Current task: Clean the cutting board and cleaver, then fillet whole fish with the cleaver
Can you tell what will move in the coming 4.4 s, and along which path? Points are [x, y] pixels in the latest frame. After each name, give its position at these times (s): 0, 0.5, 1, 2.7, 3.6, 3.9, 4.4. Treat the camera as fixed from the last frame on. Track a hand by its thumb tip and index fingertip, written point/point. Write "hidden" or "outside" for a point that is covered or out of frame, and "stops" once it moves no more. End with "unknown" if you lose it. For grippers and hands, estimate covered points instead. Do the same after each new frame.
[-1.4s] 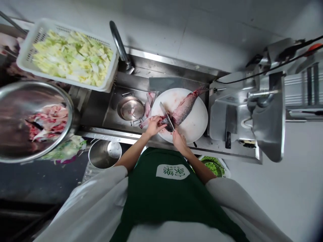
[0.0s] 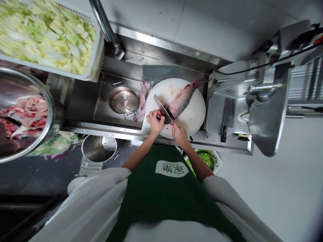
steel cleaver: [162, 108] [163, 112] [165, 114] [162, 104] [150, 100] [153, 107] [154, 103]
fish head half with dark skin: hidden [160, 118] [161, 119] [159, 118] [151, 121] [149, 120] [148, 121]
left hand: [161, 117]/[160, 114] [160, 123]/[159, 115] [161, 125]/[161, 118] [162, 122]/[158, 120] [153, 122]/[148, 122] [150, 123]/[146, 123] [150, 123]/[146, 123]
right hand: [173, 126]/[173, 124] [174, 129]/[174, 126] [175, 131]/[175, 127] [169, 122]/[170, 118] [163, 123]/[165, 118] [166, 126]/[168, 123] [164, 118]/[164, 117]

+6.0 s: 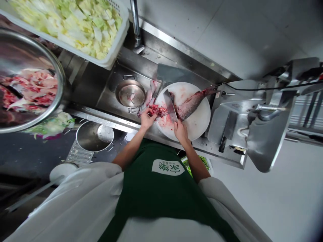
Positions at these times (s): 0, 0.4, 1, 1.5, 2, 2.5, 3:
steel cleaver: [170, 106] [171, 102] [172, 108] [174, 93] [178, 112] [178, 111] [181, 84]
right hand: [175, 122]/[175, 122] [176, 120]/[176, 120] [177, 126]/[176, 126] [175, 119]/[175, 117] [181, 128]/[181, 130] [181, 128]/[180, 128] [181, 116]/[181, 115]

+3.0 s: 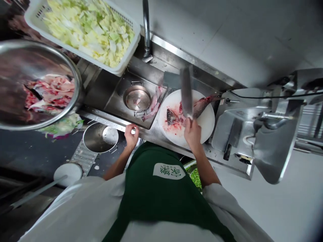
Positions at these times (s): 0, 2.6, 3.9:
steel cleaver: [187, 91] [254, 83] [241, 69]
left hand: [137, 127]/[137, 128] [144, 128]/[145, 129] [153, 124]/[154, 124]
right hand: [186, 122]/[185, 121] [194, 119]/[192, 115] [190, 113]/[187, 113]

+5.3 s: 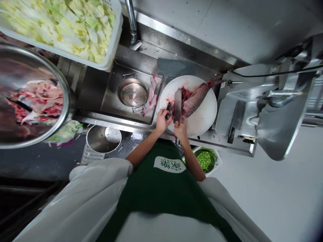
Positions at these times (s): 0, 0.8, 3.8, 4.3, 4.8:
steel cleaver: [178, 106] hidden [209, 109] stops
fish head half with dark skin: [170, 110] [170, 109] [177, 111] stops
left hand: [171, 116]/[170, 114] [172, 116]/[170, 114] [125, 118]/[126, 117] unknown

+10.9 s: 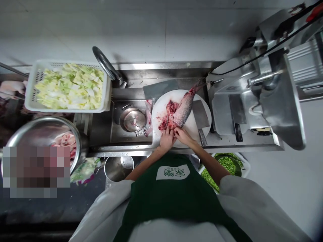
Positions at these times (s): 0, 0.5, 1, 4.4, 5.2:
bloody fish head half: [172, 108] [172, 108] [172, 108] [173, 109] [170, 116]
left hand: [176, 137]/[174, 130] [168, 130]/[172, 130] [167, 128]/[167, 119] [172, 108]/[176, 108] [169, 118]/[170, 116]
right hand: [175, 132]/[173, 134] [188, 128]/[188, 129] [189, 133]/[188, 133] [184, 125]/[187, 112] [170, 121]/[170, 116]

